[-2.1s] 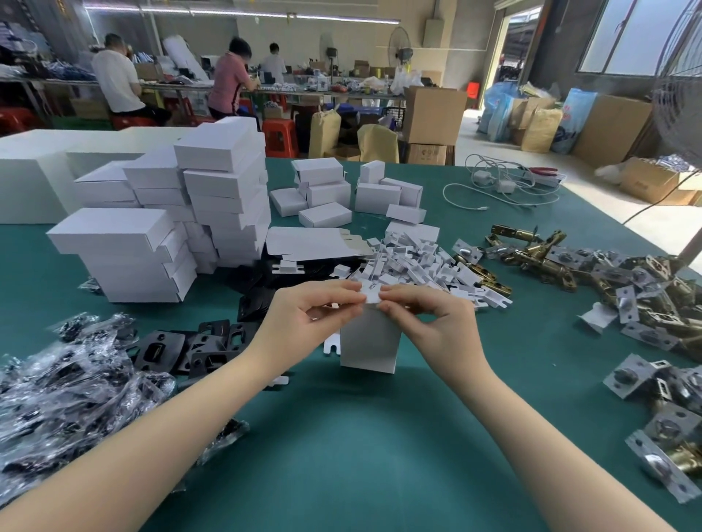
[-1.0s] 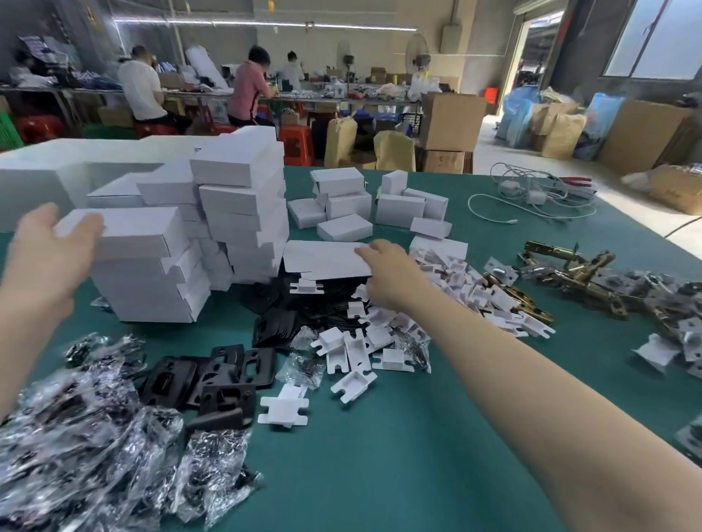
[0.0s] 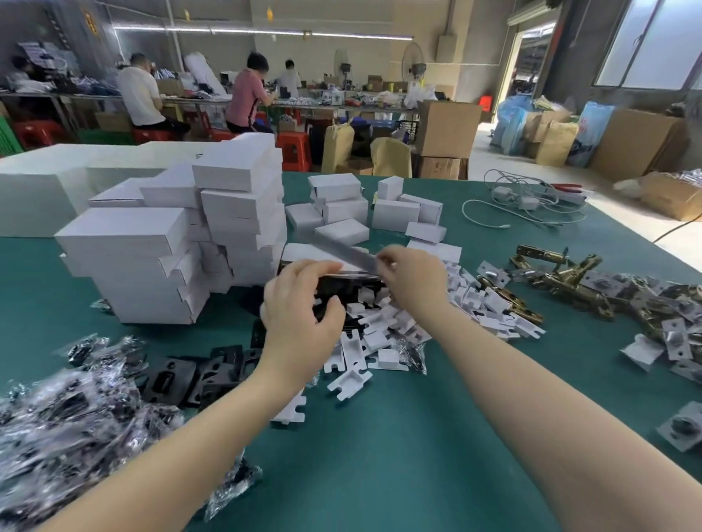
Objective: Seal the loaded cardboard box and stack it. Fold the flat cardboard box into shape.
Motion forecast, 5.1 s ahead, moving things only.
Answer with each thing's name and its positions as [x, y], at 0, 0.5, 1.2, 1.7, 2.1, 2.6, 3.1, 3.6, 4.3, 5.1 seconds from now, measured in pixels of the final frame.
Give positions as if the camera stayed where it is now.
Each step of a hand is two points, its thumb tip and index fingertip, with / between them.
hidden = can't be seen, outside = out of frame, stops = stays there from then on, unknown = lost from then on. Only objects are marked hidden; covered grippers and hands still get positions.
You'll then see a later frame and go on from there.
white folding cardboard box: [346, 252] [420, 305] [418, 305] [402, 312] [423, 304] [386, 323] [421, 350] [397, 330] [412, 339] [409, 314]
left hand: [333, 295]/[343, 264] [408, 359]/[418, 303] [404, 343]/[360, 292] [389, 346]/[371, 299] [386, 338]/[385, 286] [374, 316]/[384, 323] [404, 338]/[408, 324] [378, 312]/[381, 285] [406, 344]/[406, 319] [400, 315]/[394, 305]
right hand: [381, 255]/[379, 265] [450, 331]/[445, 299] [441, 332]/[425, 320] [410, 365]/[410, 325] [441, 364]/[455, 290] [396, 369]/[402, 306] [450, 316]/[445, 325] [431, 326]/[411, 312] [426, 329]/[435, 328] [434, 322]/[428, 326]

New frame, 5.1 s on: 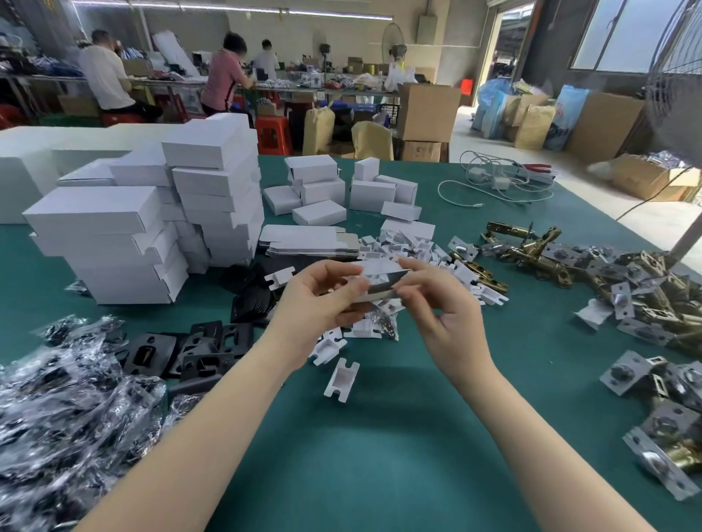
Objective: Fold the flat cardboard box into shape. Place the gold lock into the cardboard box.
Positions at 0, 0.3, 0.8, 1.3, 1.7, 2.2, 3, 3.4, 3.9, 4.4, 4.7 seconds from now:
white folding cardboard box: [376, 280] [383, 292] [373, 306] [365, 303] [367, 304] [367, 267] [417, 341] [413, 339] [427, 342] [435, 346] [434, 350]
gold lock latch: hidden hidden hidden hidden hidden hidden hidden [585, 365] [573, 384] [544, 217] [449, 285]
left hand: [368, 280]/[363, 273] [390, 297]/[390, 294] [383, 353]/[382, 260] [389, 338]/[373, 266] [384, 341]/[374, 263] [384, 286]/[333, 244] [408, 367]/[405, 327] [409, 367]/[399, 316] [439, 391]/[417, 303] [440, 389]/[420, 313] [437, 391]/[414, 315]
right hand: [398, 285]/[393, 290] [418, 267]/[419, 260] [391, 287]/[383, 267] [406, 269]/[396, 255] [378, 293]/[395, 251] [401, 300]/[404, 289] [613, 337]/[617, 345] [556, 349]/[548, 339] [538, 358]/[540, 351] [591, 197]/[595, 166] [471, 252]/[452, 230]

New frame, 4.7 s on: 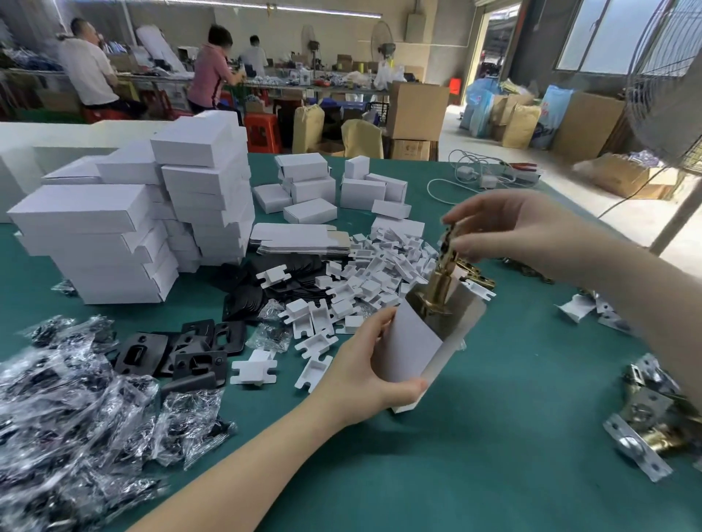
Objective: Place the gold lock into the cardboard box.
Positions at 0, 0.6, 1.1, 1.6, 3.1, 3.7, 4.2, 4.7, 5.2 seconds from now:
white folding cardboard box: [424, 343] [417, 346] [397, 331] [377, 324] [373, 323] [373, 323] [373, 321] [375, 323] [380, 328]
gold lock latch: [439, 280] [435, 297] hidden hidden hidden hidden hidden hidden hidden
white plastic insert: hidden hidden hidden hidden [425, 332] [403, 290] [397, 291] [401, 291] [397, 300]
left hand: [427, 383]/[405, 309] [420, 384]/[403, 309] [418, 370]/[378, 303] [384, 351]/[358, 311] [377, 350]/[360, 308] [379, 352]/[361, 308] [381, 350]/[364, 304] [380, 358]/[368, 309] [384, 360]/[376, 316]
right hand: [459, 247]/[441, 226] [451, 276]/[439, 258] [422, 248]/[414, 237] [386, 335]/[379, 315] [417, 327]/[409, 321] [395, 299]/[387, 282] [390, 283]/[386, 277] [394, 295]/[387, 288] [390, 301]/[381, 295]

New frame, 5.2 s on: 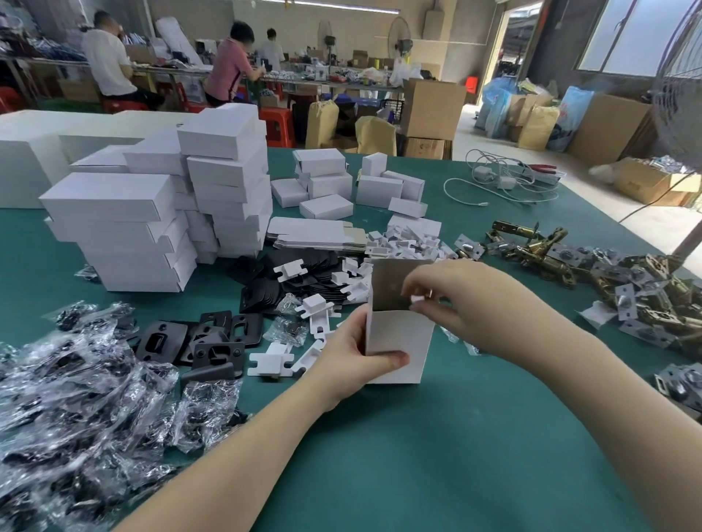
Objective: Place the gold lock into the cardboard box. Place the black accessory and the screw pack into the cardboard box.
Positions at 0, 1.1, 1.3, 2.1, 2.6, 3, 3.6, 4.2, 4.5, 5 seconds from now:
white folding cardboard box: [398, 327] [391, 311] [391, 311] [391, 310] [390, 312] [389, 317] [389, 315] [392, 314] [389, 319] [392, 322]
black strike plate: [247, 329] [245, 324] [244, 319] [256, 253] [404, 235] [411, 282] hidden hidden hidden hidden
small clear screw pack: [450, 332] [450, 332] [450, 332] [450, 332] [450, 332] [450, 332] [451, 324] [474, 248] hidden hidden
left hand: [401, 359]/[393, 314] [253, 341]/[248, 311] [251, 332]/[244, 300] [261, 242]/[264, 239] [407, 230]/[413, 230] [411, 281]/[419, 281] [387, 325]/[370, 270] [390, 332]/[385, 290] [391, 331]/[384, 290] [376, 298]/[388, 283]
right hand: [411, 300]/[402, 294] [376, 341]/[392, 306] [376, 344]/[391, 308] [377, 343]/[390, 307] [395, 322]/[392, 302] [395, 321]/[392, 303] [462, 301]/[456, 294] [486, 239]/[488, 214] [384, 284]/[381, 279] [416, 291]/[400, 288]

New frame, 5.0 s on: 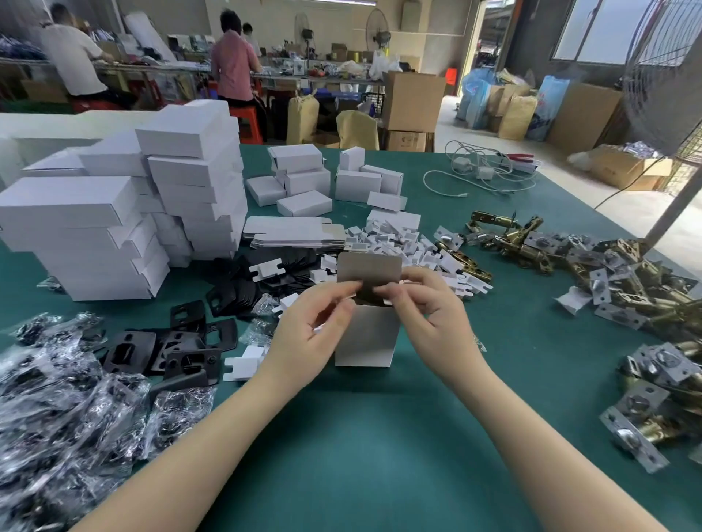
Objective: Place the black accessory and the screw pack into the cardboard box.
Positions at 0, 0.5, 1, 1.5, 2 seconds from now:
left hand: [351, 296]/[362, 279] [344, 310]/[365, 292] [350, 303]/[363, 283] [352, 311]/[364, 286] [362, 301]/[374, 291]
right hand: [391, 286]/[375, 284] [386, 314]/[380, 305] [382, 302]/[376, 288] [388, 310]/[384, 294] [390, 308]/[385, 289]

